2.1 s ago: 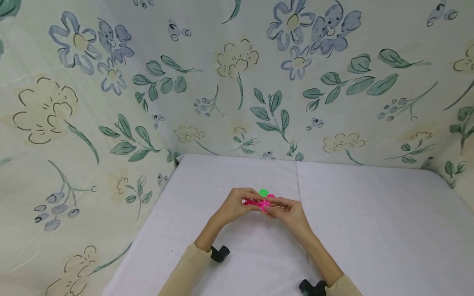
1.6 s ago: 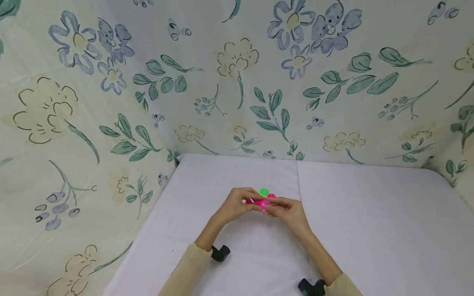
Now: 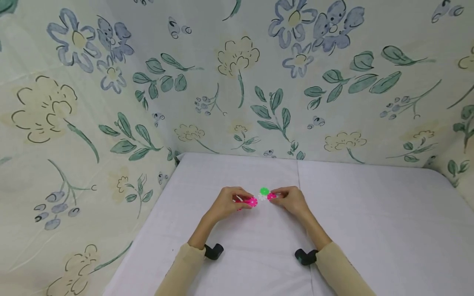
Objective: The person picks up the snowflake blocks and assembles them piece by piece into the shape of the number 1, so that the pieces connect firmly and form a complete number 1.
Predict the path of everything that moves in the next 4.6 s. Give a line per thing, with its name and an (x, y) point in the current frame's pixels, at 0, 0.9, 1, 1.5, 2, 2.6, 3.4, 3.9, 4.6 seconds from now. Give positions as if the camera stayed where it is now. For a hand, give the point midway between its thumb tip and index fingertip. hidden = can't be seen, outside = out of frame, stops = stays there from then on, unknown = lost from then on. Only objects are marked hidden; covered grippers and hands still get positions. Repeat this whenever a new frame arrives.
pink, red and green snowflake block chain: (244, 201) (245, 201) (246, 202) (248, 204) (248, 205) (248, 206) (248, 207) (247, 213) (249, 202)
pink snowflake block: (271, 197) (270, 202) (268, 203) (264, 203) (263, 204) (264, 204) (265, 205) (266, 209) (266, 202)
left hand: (256, 204) (258, 204) (259, 204) (261, 205) (261, 207) (262, 207) (262, 208) (264, 211) (268, 205)
right hand: (276, 197) (274, 203) (273, 203) (270, 204) (269, 204) (270, 205) (270, 205) (269, 208) (273, 199)

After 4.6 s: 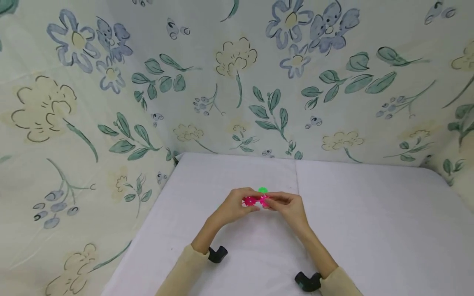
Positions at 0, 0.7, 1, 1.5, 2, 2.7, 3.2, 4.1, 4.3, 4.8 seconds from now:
pink, red and green snowflake block chain: (247, 201) (244, 198) (237, 195) (235, 195) (233, 196) (233, 196) (233, 197) (236, 197) stops
pink snowflake block: (264, 201) (262, 201) (254, 198) (251, 197) (249, 197) (249, 198) (249, 199) (252, 200) stops
green snowflake block: (263, 191) (263, 191) (263, 191) (263, 191) (262, 191) (260, 194) (261, 197) (266, 199) stops
left hand: (266, 204) (264, 201) (257, 198) (253, 198) (252, 198) (251, 200) (252, 200) (254, 201) stops

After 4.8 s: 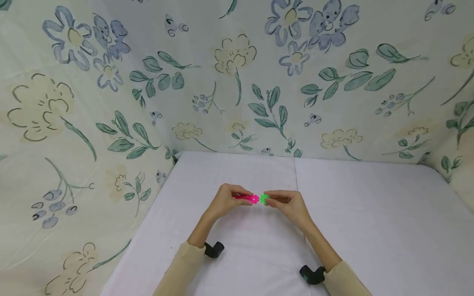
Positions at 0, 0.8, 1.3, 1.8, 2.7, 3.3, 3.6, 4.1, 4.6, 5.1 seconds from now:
pink snowflake block: (254, 199) (256, 199) (256, 200) (256, 201) (253, 200) (254, 201) (249, 199) (242, 198) stops
green snowflake block: (264, 199) (264, 198) (263, 199) (263, 200) (261, 200) (261, 202) (258, 201) (250, 200) stops

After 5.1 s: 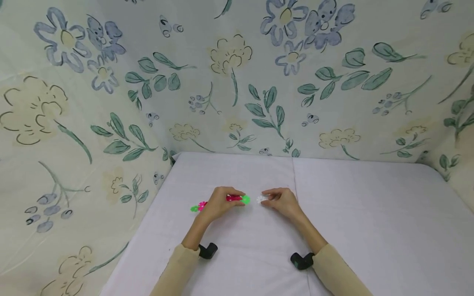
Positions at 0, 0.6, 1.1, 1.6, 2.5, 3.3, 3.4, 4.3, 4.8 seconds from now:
pink, red and green snowflake block chain: (230, 198) (231, 199) (231, 200) (233, 198) (238, 197) (243, 201) (243, 204) (244, 212) (253, 216)
pink snowflake block: (238, 198) (240, 199) (240, 199) (242, 198) (247, 196) (251, 198) (252, 198) (252, 198) (256, 200)
green snowflake block: (246, 200) (248, 201) (248, 201) (251, 200) (255, 198) (259, 196) (261, 196) (259, 188) (260, 187)
white snowflake block: (261, 199) (263, 200) (267, 199) (261, 200) (262, 197) (265, 193) (266, 192) (263, 182) (262, 181)
left hand: (249, 201) (251, 202) (251, 203) (253, 201) (258, 200) (258, 197) (258, 197) (259, 191) (260, 193)

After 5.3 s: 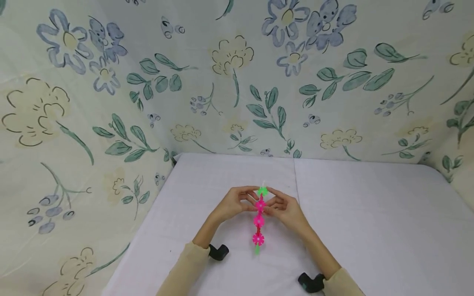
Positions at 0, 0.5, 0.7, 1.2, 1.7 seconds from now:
left hand: (262, 199) (263, 200) (263, 199) (265, 204) (266, 208)

